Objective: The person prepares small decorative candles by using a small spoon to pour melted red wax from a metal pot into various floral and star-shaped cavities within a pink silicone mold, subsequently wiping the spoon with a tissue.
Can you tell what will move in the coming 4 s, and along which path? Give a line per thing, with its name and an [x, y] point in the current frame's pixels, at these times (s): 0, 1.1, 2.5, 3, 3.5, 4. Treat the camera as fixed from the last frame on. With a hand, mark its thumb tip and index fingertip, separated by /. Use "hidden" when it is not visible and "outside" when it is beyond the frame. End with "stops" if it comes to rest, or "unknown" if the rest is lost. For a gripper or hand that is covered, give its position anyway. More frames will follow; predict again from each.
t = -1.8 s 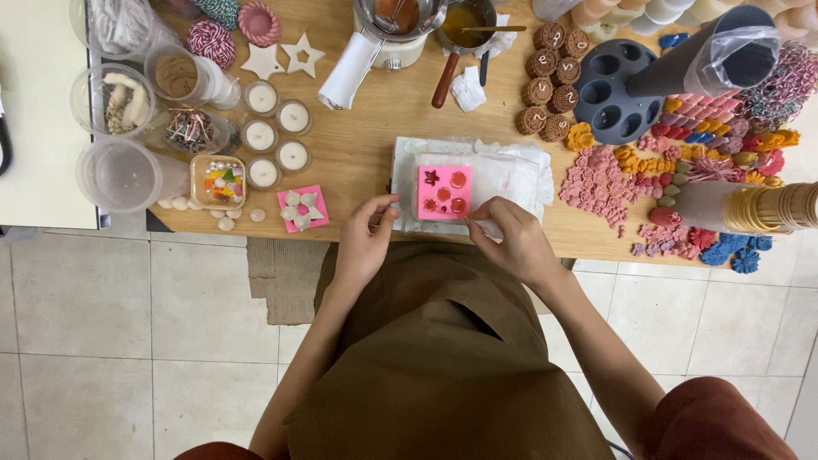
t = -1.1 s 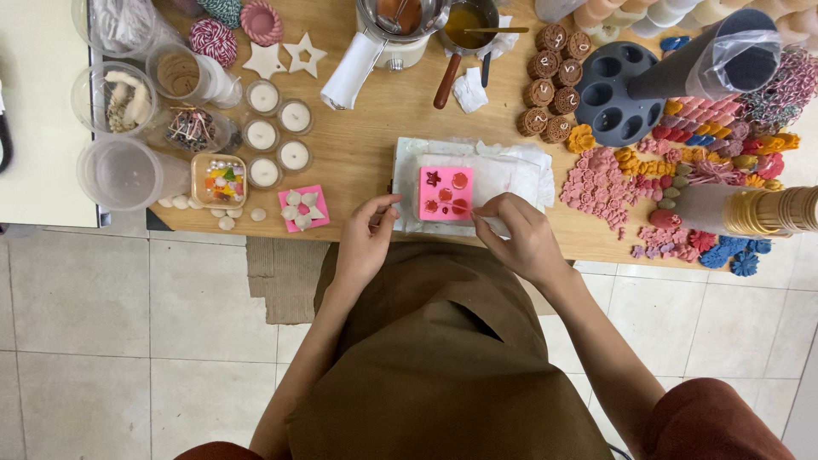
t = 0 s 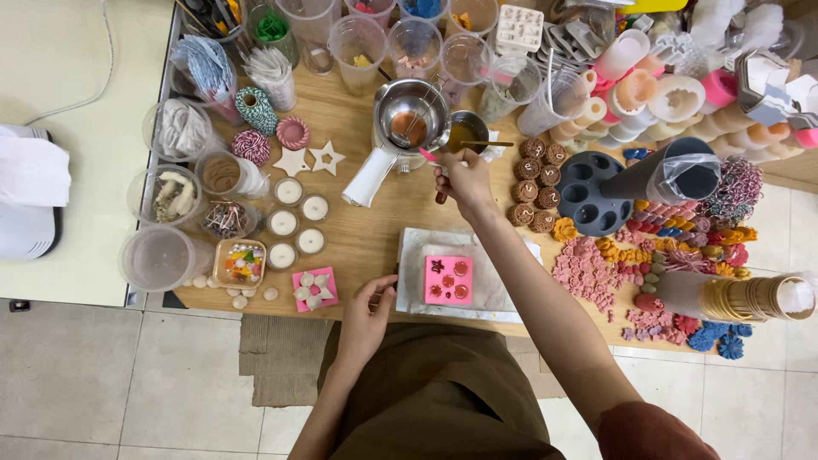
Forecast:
small pink spatula with tissue-wrapped handle: [438, 165] [475, 307] [482, 293] [481, 278] [476, 273] [469, 266]
right hand: [442, 157]/[448, 163] [471, 311]/[480, 309] [481, 296]/[486, 290] [482, 283]/[478, 274] [476, 278]/[472, 270] [470, 272]/[466, 264]

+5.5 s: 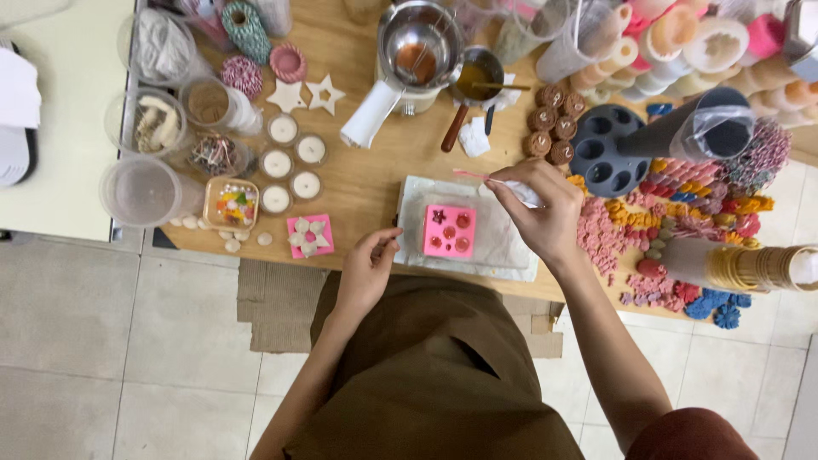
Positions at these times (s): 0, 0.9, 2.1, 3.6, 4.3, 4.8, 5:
small pink spatula with tissue-wrapped handle: [493, 180] [449, 106] [473, 255] [469, 253] [437, 109] stops
right hand: [493, 184]/[499, 177] [452, 99]/[454, 103] [468, 254]/[475, 250] [466, 256]/[471, 252] [437, 110]/[443, 106] [429, 117]/[427, 102] [435, 120]/[433, 104]

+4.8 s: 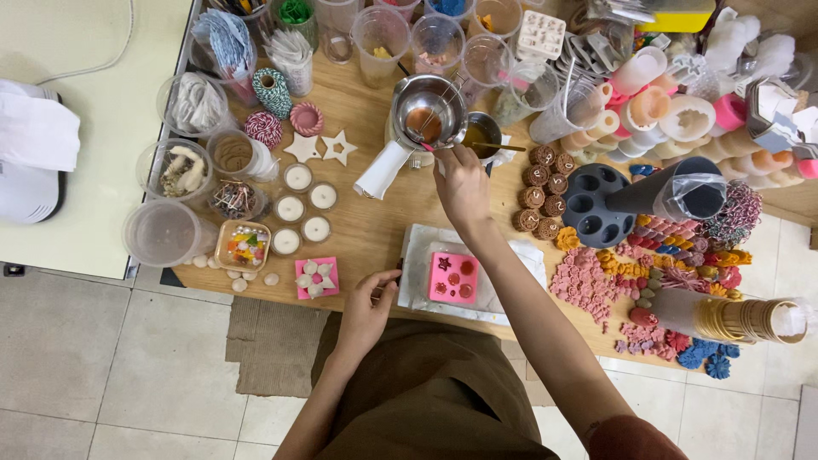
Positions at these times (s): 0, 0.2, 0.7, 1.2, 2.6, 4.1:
small pink spatula with tissue-wrapped handle: [437, 156] [443, 158] [449, 161] [447, 147] [476, 255] [470, 276]
right hand: [439, 163]/[437, 150] [444, 166]/[443, 152] [451, 167]/[450, 155] [443, 147]/[448, 152] [471, 263]/[465, 255] [468, 282]/[463, 274]

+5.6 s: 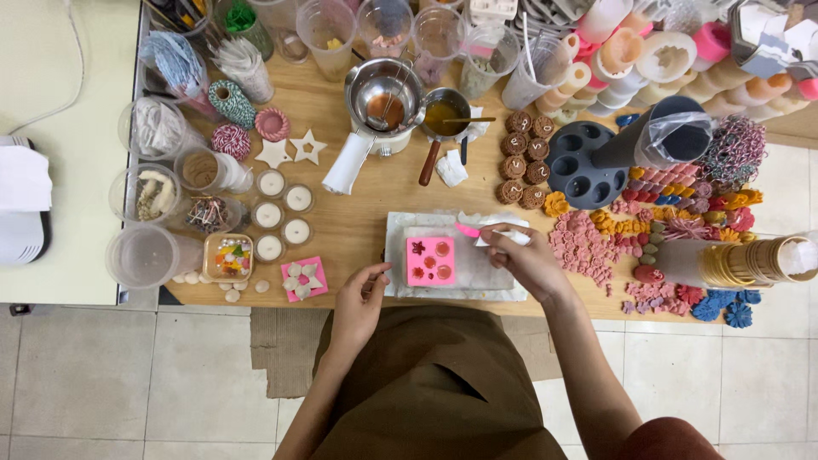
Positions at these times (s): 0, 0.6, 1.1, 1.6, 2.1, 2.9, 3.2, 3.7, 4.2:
small pink spatula with tissue-wrapped handle: [489, 234] [476, 147] [456, 63] [480, 84] [478, 100] [444, 100] [435, 85] stops
folded white tissue: [348, 164] [348, 164] [348, 164] [348, 164] [350, 156] [340, 134] [336, 136] [333, 131] [355, 157]
left hand: [384, 277]/[389, 264] [325, 181]/[298, 154] [345, 162]/[332, 151] [354, 168]/[352, 166] [360, 194]/[356, 183] [353, 180]/[349, 181] [361, 196]/[350, 191] [373, 184]/[359, 189] [357, 167]/[360, 169]
right hand: [490, 236]/[482, 234] [476, 150]/[472, 152] [456, 64]/[464, 60] [477, 83]/[484, 82] [473, 102]/[478, 103] [439, 102]/[445, 96] [434, 85]/[436, 77] [427, 92]/[431, 76] [428, 92]/[431, 76]

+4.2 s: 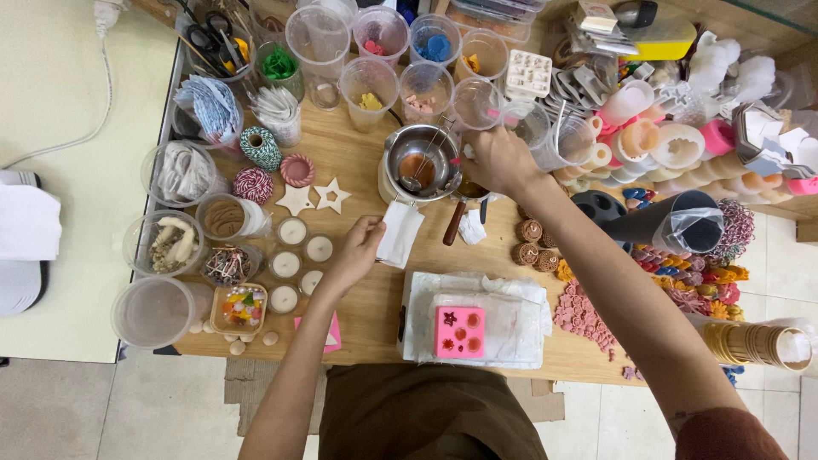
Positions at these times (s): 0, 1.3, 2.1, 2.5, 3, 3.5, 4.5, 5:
small pink spatula with tissue-wrapped handle: [468, 153] [461, 164] [461, 184] [473, 187] [470, 187] [472, 193] [452, 203] [445, 209]
folded white tissue: [399, 234] [402, 241] [415, 246] [416, 248] [418, 248] stops
left hand: [382, 224]/[382, 223] [392, 230]/[399, 236] [405, 234]/[412, 235] [406, 233]/[415, 236] [407, 234]/[417, 236] [408, 234]/[418, 235] [414, 233]/[422, 238] [415, 234]/[422, 241]
right hand: [464, 160]/[468, 143] [459, 163]/[469, 160] [458, 186]/[462, 174] [470, 184]/[473, 183] [468, 185]/[466, 186] [468, 189]/[468, 190] [450, 199]/[452, 203] [443, 203]/[446, 210]

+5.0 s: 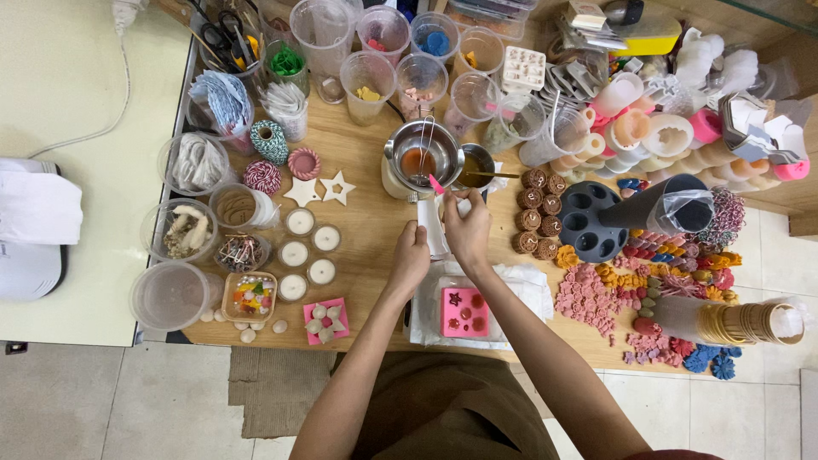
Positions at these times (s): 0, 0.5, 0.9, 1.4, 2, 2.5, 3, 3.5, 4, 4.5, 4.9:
small pink spatula with tissue-wrapped handle: [450, 198] [465, 145] [453, 148] [473, 139] [478, 167] [484, 161] [474, 179] [483, 168] [464, 183] [464, 174] [481, 177]
folded white tissue: [432, 227] [432, 228] [430, 227] [430, 227] [428, 228] [416, 227] [415, 228] [415, 227] [416, 227] [414, 223] [410, 219]
left hand: [421, 225]/[428, 233] [415, 224]/[424, 228] [414, 224]/[421, 228] [413, 223]/[419, 226] [411, 222]/[418, 226] [401, 221]/[408, 224] [399, 222]/[405, 227] [399, 222]/[406, 226] [400, 220]/[407, 222] [398, 217]/[403, 219] [394, 214]/[402, 219]
right hand: [448, 193]/[451, 200] [461, 148]/[466, 135] [454, 152]/[458, 144] [469, 143]/[473, 135] [476, 168]/[478, 168] [483, 164]/[483, 162] [471, 179]/[473, 181] [484, 166]/[482, 168] [462, 184]/[464, 185] [464, 182]/[458, 168] [494, 192]/[479, 173]

